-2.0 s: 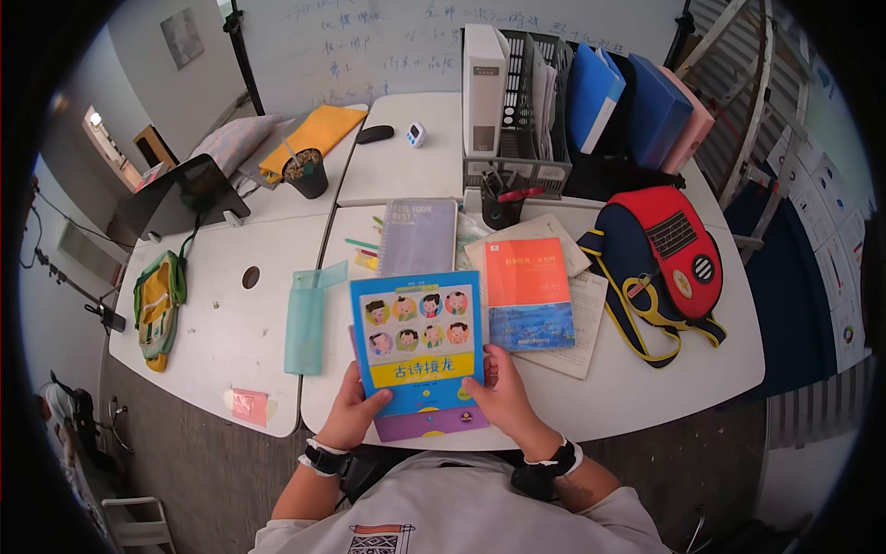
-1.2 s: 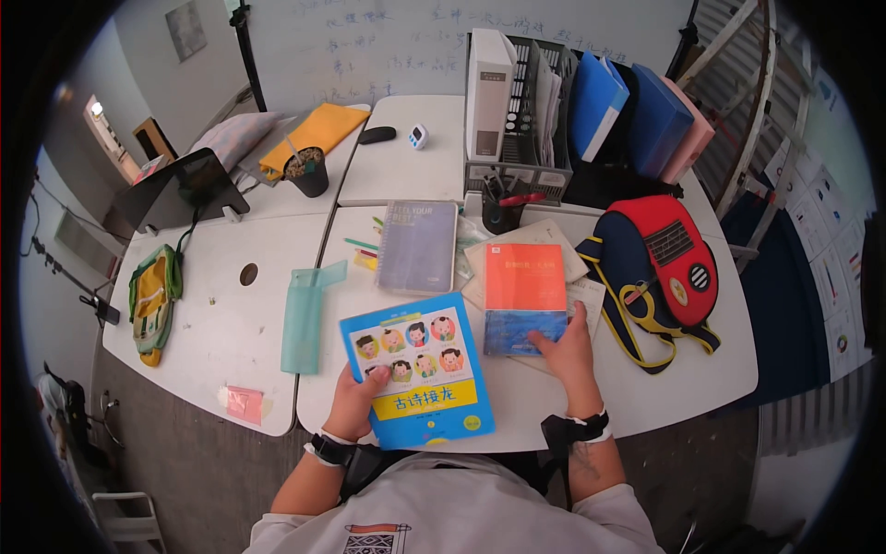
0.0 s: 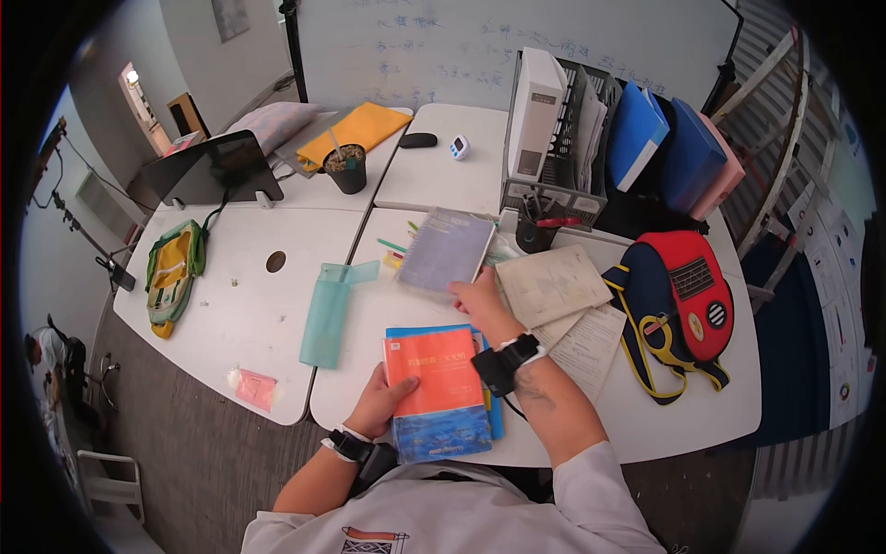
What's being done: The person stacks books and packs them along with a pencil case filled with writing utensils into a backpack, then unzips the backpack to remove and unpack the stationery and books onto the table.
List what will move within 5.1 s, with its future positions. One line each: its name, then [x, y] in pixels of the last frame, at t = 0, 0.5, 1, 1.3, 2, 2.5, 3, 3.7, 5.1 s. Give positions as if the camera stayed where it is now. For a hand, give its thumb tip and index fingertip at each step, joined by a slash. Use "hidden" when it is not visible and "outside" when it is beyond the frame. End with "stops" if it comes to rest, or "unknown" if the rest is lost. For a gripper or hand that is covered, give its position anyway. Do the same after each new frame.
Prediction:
blue cartoon book bundled with purple book: [487, 395] [483, 358] [487, 375] [491, 379] [404, 333] [457, 329] [457, 329] [457, 329] [437, 336]
orange and blue book: [436, 392] [393, 389] [390, 369] [389, 363] [389, 357] [391, 345] hidden hidden hidden
lavender spiral notebook: [447, 252] [443, 388] [441, 397] [442, 397] [403, 377] [396, 368] [395, 369] [395, 369] hidden
pair of worn beige booklets: [551, 285] [551, 285] [552, 287] [551, 285] [459, 387] [450, 397] [451, 397] [451, 397] [444, 374]
worn booklet with printed text: [587, 352] [587, 352] [587, 352] [587, 352] [587, 352] [573, 339] [551, 337] [551, 353] [445, 385]
left hand: [414, 379]/[411, 360] [388, 360]/[411, 362] [412, 381]/[410, 362] [412, 380]/[411, 362] [401, 371]/[407, 361] [421, 389]/[416, 358] [421, 390]/[416, 359] [421, 387]/[416, 359] [434, 419]/[423, 376]
right hand: [453, 280]/[471, 267] [484, 426]/[484, 400] [568, 308]/[596, 304] [569, 289]/[596, 289] [495, 386]/[500, 338] [573, 363]/[611, 336] [590, 350]/[603, 335] [583, 360]/[583, 334] [466, 411]/[491, 354]

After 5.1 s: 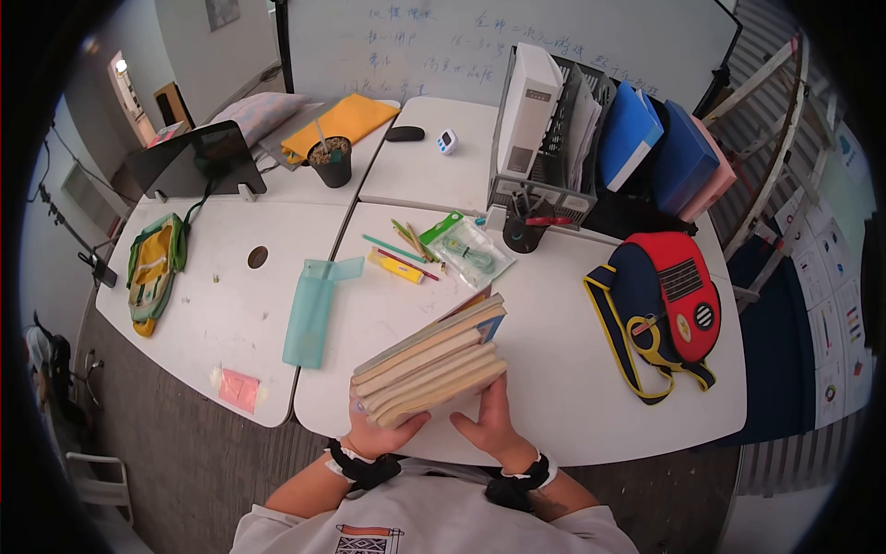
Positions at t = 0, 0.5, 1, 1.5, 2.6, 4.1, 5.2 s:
blue cartoon book bundled with purple book: [424, 337] [475, 371] [471, 369] [469, 362] [677, 391] hidden hidden
pair of worn beige booklets: [432, 375] hidden hidden hidden [714, 413] hidden hidden
worn booklet with printed text: [439, 393] [426, 391] [423, 388] [451, 402] [740, 419] hidden hidden
red and navy backpack: [666, 299] [666, 299] [652, 308] [614, 335] [626, 331] [625, 360] [621, 348]
translucent teal pencil case: [309, 314] [309, 314] [309, 314] [309, 314] [309, 314] [309, 314] [441, 376]
left hand: [422, 421]/[410, 378] [398, 379]/[399, 354] [398, 379]/[396, 358] [391, 389]/[392, 357] [599, 465]/[660, 418] [585, 411]/[606, 390] [438, 423]/[428, 394]
right hand: [454, 413]/[479, 356] [540, 371]/[564, 333] [609, 353]/[620, 351] [570, 416]/[570, 410] [697, 477]/[688, 426] [653, 394]/[652, 377] [482, 413]/[486, 383]

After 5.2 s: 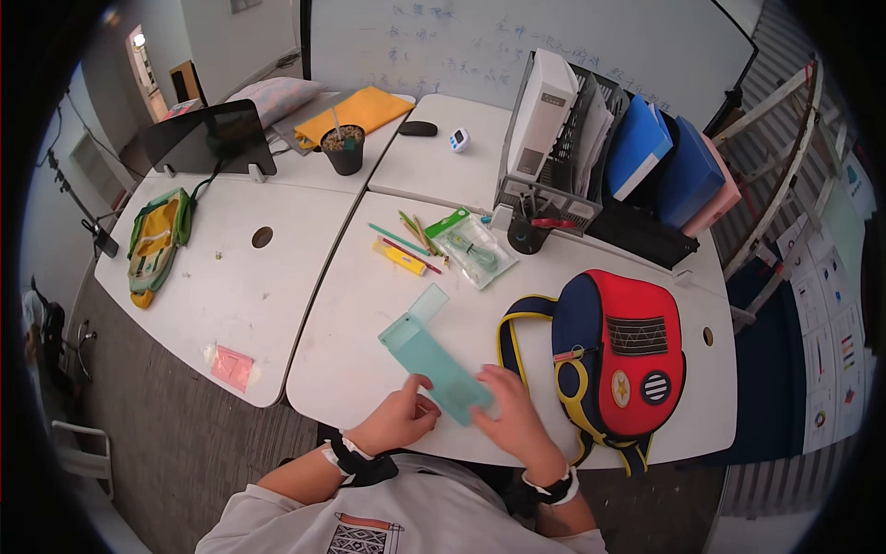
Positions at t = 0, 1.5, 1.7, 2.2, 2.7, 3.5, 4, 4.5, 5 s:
translucent teal pencil case: [436, 368] [424, 379] [423, 382] [411, 383] [384, 388] [382, 389] [383, 375] [379, 370] [381, 368]
bunch of pencils: [410, 240] [410, 240] [410, 240] [410, 240] [399, 234] [394, 259] [378, 335] [371, 372] [390, 368]
left hand: [430, 414]/[423, 384] [380, 399]/[373, 376] [380, 400]/[373, 379] [380, 402]/[377, 380] [352, 425]/[348, 362] [352, 425]/[345, 361] [356, 418]/[346, 356] [361, 413]/[346, 347] [361, 411]/[348, 346]
right hand: [475, 407]/[482, 376] [425, 383]/[423, 368] [427, 388]/[425, 374] [427, 379]/[421, 363] [411, 244]/[417, 226] [413, 271]/[416, 262] [411, 348]/[409, 335] [399, 372]/[386, 370] [436, 355]/[438, 351]

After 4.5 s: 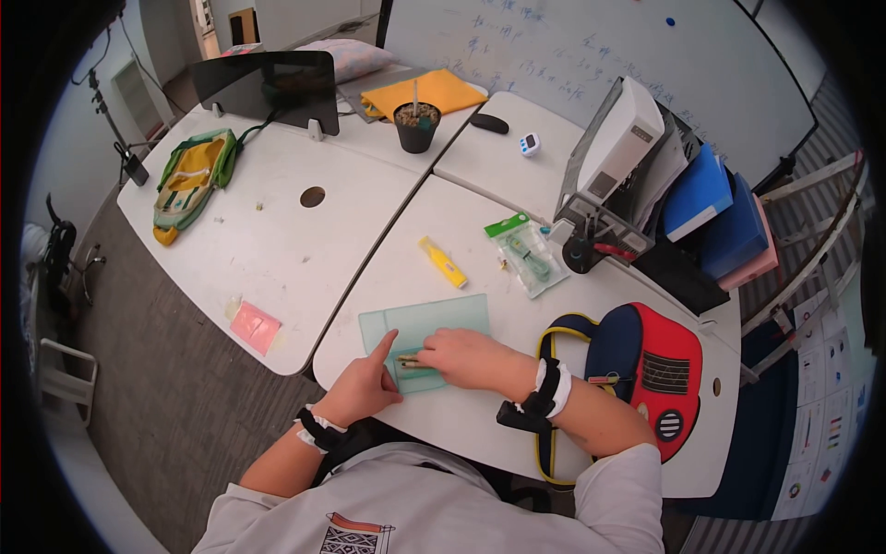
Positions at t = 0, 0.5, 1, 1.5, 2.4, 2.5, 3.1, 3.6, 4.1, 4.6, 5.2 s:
bunch of pencils: [413, 361] [433, 361] [437, 374] stops
yellow highlighter: [444, 262] [444, 262] [441, 255] [439, 358] stops
clear cable packet with green top: [527, 253] [527, 253] [527, 253] [527, 253] [527, 253] [527, 253] [521, 246] [511, 250] stops
small metal pencil sharpener: [503, 265] [503, 265] [503, 265] [503, 265] [503, 265] [503, 265] [503, 265] [503, 265] [475, 260] [451, 257] hidden
small white eraser: hidden hidden hidden hidden hidden hidden hidden hidden [492, 247] [471, 256] hidden
left hand: [396, 401]/[393, 331] [396, 399]/[395, 330] [396, 401]/[394, 333] [395, 399]/[394, 333] [393, 397]/[397, 342] [387, 382]/[380, 329] [383, 374]/[381, 342] [364, 349]/[358, 323] stops
right hand: [442, 367]/[429, 362] [482, 356]/[484, 353] [458, 276]/[466, 266] [474, 367]/[470, 359] [474, 313]/[473, 310] [510, 274]/[510, 267] [515, 266]/[515, 244] [527, 236]/[532, 223] [490, 254]/[492, 240] [473, 268]/[472, 253] [396, 363]/[383, 362]

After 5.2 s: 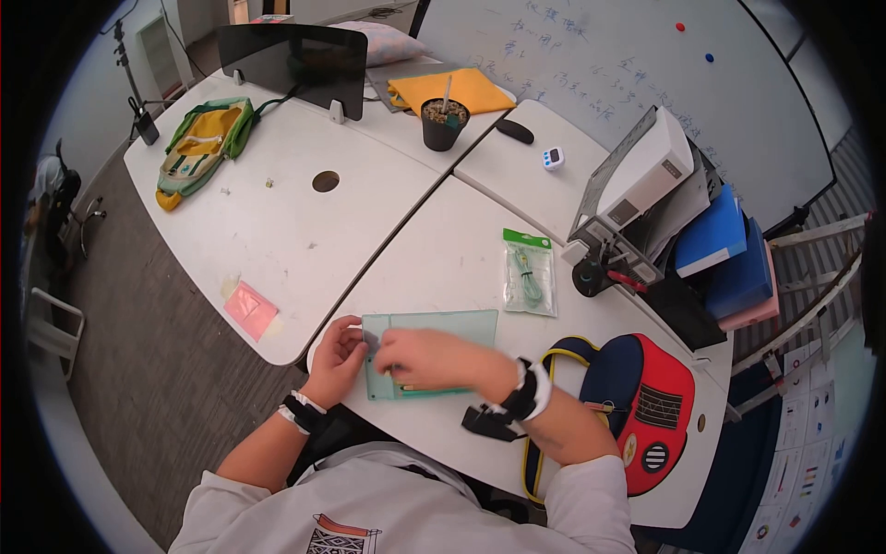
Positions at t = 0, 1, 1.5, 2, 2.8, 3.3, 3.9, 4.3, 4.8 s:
red and navy backpack: [645, 409] [645, 409] [645, 409] [645, 409] [645, 409] [645, 409] [645, 409] [645, 409] [673, 417]
translucent teal pencil case: [429, 374] [431, 375] [430, 374] [431, 373] [419, 375] [437, 375] [454, 411] [649, 476] [637, 484]
yellow highlighter: [443, 369] [443, 369] [443, 369] [443, 369] [428, 371] [443, 369] [576, 452] [635, 483] hidden
clear cable packet with green top: [529, 273] [529, 273] [529, 273] [529, 273] [529, 273] [528, 280] [513, 417] [692, 491] [645, 477]
left hand: [365, 348]/[360, 319] [359, 358]/[376, 350] [358, 349]/[370, 344] [385, 387]/[388, 372] [394, 399]/[395, 372] [393, 405]/[401, 372] [439, 426]/[440, 358] [553, 453]/[586, 438] [676, 397]/[667, 391]
right hand: [398, 370]/[384, 367] [454, 323]/[447, 325] [414, 382]/[399, 375] [469, 320]/[466, 292] [442, 386]/[456, 378] [524, 291]/[552, 271] [511, 433]/[504, 405] [623, 517]/[653, 481] [642, 511]/[643, 481]

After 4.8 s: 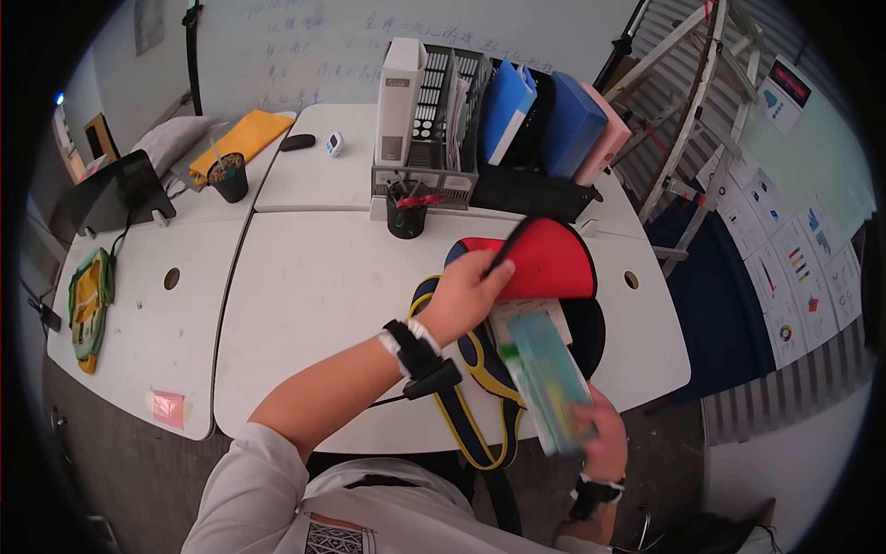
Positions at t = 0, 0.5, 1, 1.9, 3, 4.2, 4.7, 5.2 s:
red and navy backpack: [533, 294] [531, 316] [527, 314] [524, 314] [520, 251] [520, 251] [520, 251] [527, 252]
left hand: [511, 273]/[502, 274] [457, 338]/[459, 322] [462, 334]/[466, 318] [496, 406]/[514, 373] [405, 393]/[416, 380] [321, 379]/[310, 388] stops
right hand: [577, 406]/[564, 374] [583, 366]/[591, 353] [512, 407]/[503, 407] [504, 405]/[503, 408] [469, 412]/[474, 412] [369, 380]/[382, 386] [449, 330]/[458, 334] [526, 308]/[542, 296]

